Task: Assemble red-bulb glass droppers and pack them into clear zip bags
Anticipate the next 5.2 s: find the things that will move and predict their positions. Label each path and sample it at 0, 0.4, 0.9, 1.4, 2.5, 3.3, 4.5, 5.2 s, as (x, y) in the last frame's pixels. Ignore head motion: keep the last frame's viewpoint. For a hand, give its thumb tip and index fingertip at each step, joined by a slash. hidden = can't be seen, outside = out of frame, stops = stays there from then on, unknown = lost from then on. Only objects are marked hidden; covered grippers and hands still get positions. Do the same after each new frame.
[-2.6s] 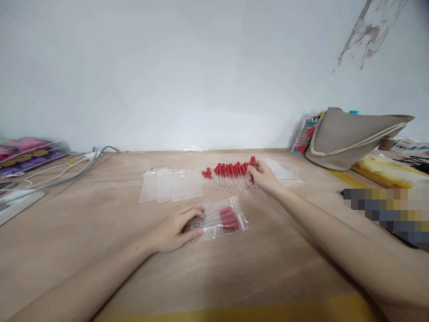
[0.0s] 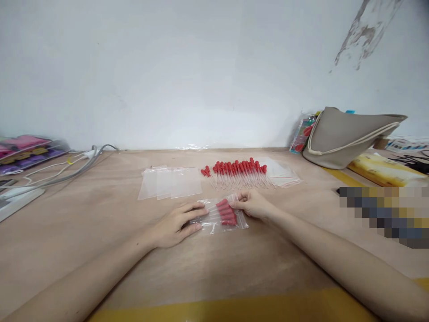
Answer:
clear zip bag: (220, 214) (234, 192) (196, 180) (187, 181) stops
clear zip bag: (186, 182) (185, 182) (162, 180) (214, 206) (221, 214) hidden (219, 214) (223, 214)
red-bulb glass dropper: (215, 207) (232, 185) hidden hidden hidden hidden hidden hidden
red-bulb glass dropper: hidden hidden hidden hidden (251, 186) (237, 203) (220, 219) (222, 217)
left hand: (199, 226)/(211, 212) (184, 197)/(187, 188) (157, 183)/(158, 185) (187, 212)/(198, 216) (205, 228)/(213, 213) unknown
right hand: (229, 204)/(232, 205) (247, 180)/(241, 182) (200, 176)/(200, 174) (233, 178)/(233, 180) (250, 181)/(253, 165) (247, 203)/(248, 198) (237, 213)/(232, 215) (227, 173)/(228, 166)

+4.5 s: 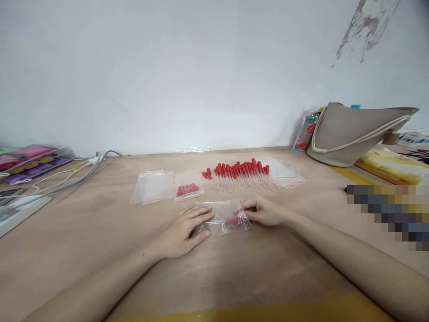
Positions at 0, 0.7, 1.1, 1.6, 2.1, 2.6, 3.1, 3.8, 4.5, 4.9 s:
red-bulb glass dropper: hidden hidden (237, 171) (259, 193) (239, 213) (226, 220) stops
red-bulb glass dropper: hidden hidden hidden hidden hidden hidden hidden (233, 175) (246, 201) (233, 212)
right hand: (240, 216)/(235, 218) (229, 174)/(230, 167) (235, 170)/(236, 164) (258, 192)/(265, 185) (248, 217)/(244, 211) (240, 216)/(244, 220) (235, 177)/(233, 177) (232, 175)/(233, 165) (252, 194)/(258, 190) (243, 211)/(243, 208)

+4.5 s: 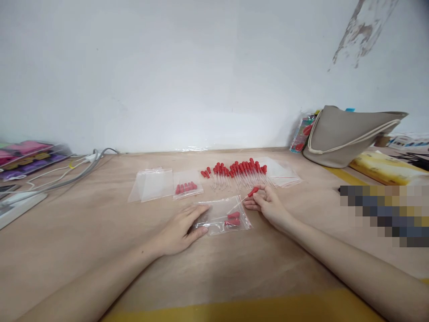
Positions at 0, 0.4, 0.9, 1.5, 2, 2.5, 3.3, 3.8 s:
red-bulb glass dropper: (244, 199) (231, 210) (220, 211) (222, 215) stops
red-bulb glass dropper: hidden hidden hidden hidden (237, 172) (257, 190) (236, 208) (226, 210)
right hand: (249, 193)/(255, 190) (240, 210)/(240, 207) (237, 211)/(235, 208) (242, 178)/(240, 177) (236, 172)/(239, 163) (255, 187)/(265, 176) (245, 211)/(250, 205) (237, 205)/(234, 206)

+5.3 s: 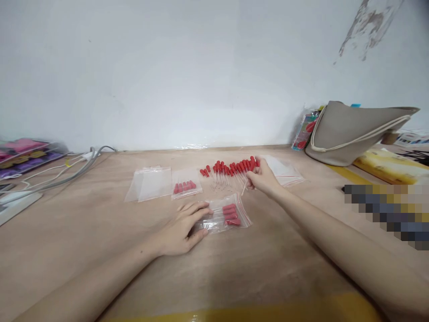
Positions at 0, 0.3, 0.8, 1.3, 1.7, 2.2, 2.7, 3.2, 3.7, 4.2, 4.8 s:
clear zip bag: (222, 214) (222, 214) (222, 214) (222, 214) (220, 215) (220, 216) (222, 216) (233, 211) (191, 176) (181, 181) (181, 181)
clear zip bag: (155, 183) (155, 183) (155, 183) (155, 183) (155, 183) (155, 183) (155, 183) (155, 183) (156, 182) (150, 172) (211, 223)
red-bulb glass dropper: (223, 223) (223, 223) (223, 223) (223, 223) (224, 222) (223, 223) (224, 223) (234, 220) hidden hidden hidden
red-bulb glass dropper: (221, 208) (221, 208) (217, 204) (217, 204) (217, 205) (218, 207) (218, 207) (227, 202) hidden hidden hidden
red-bulb glass dropper: (250, 178) (259, 188) (253, 189) (242, 197) (230, 206) (222, 211) (220, 212) (229, 207) hidden hidden hidden
left hand: (206, 231)/(214, 214) (206, 230)/(215, 211) (206, 231)/(215, 211) (207, 231)/(215, 210) (207, 232)/(212, 205) (206, 231)/(213, 205) (207, 232)/(213, 204) (204, 226)/(207, 198) (161, 187)/(152, 179) (142, 177)/(147, 171) (199, 236)/(213, 219)
right hand: (247, 174)/(252, 158) (258, 183)/(265, 172) (252, 186)/(262, 179) (247, 194)/(248, 191) (240, 205)/(234, 197) (239, 207)/(231, 204) (240, 196)/(241, 195) (243, 199)/(242, 201) (199, 174)/(202, 172) (188, 201)/(192, 202) (208, 178)/(208, 179)

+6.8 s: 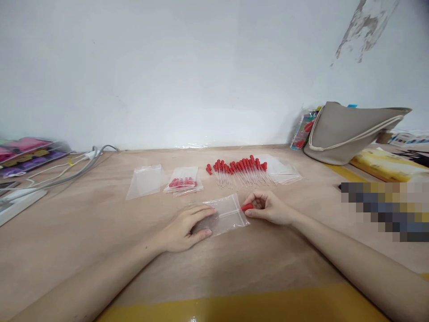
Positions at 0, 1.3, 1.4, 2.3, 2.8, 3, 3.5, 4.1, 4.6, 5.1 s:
red-bulb glass dropper: (237, 211) (224, 222) stops
red-bulb glass dropper: hidden hidden hidden (222, 173) (223, 166) (245, 166) (255, 193) (243, 202) (228, 212) (227, 214)
right hand: (247, 213)/(248, 208) (241, 215)/(240, 224) (243, 207)/(244, 222) (218, 171)/(221, 173) (222, 166)/(225, 170) (240, 166)/(243, 163) (252, 187)/(260, 183) (252, 195)/(253, 193) (241, 216)/(235, 211) (241, 217)/(236, 216)

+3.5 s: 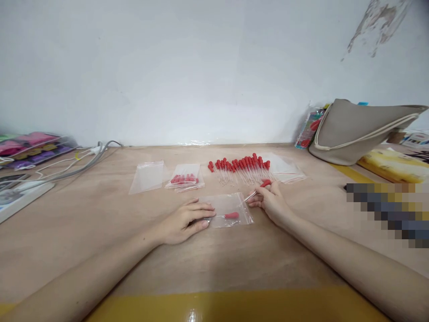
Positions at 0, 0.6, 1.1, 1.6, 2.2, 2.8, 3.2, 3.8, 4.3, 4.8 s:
red-bulb glass dropper: (257, 191) (244, 200) (229, 209) (227, 211) (223, 215) stops
red-bulb glass dropper: hidden hidden hidden hidden hidden hidden (241, 171) (261, 189) (243, 200) (234, 205)
left hand: (207, 224)/(219, 214) (207, 227)/(217, 207) (208, 227)/(219, 208) (208, 227)/(219, 208) (208, 226)/(210, 218) (208, 226)/(212, 218) (208, 226)/(212, 218) (208, 226)/(213, 216) (208, 227)/(216, 211) (209, 228)/(218, 209)
right hand: (253, 185)/(262, 182) (254, 192)/(254, 191) (241, 214)/(236, 209) (241, 215)/(236, 213) (237, 179)/(237, 181) (231, 175)/(234, 174) (235, 168)/(236, 171) (256, 194)/(268, 170) (253, 195)/(252, 191) (245, 206)/(245, 201)

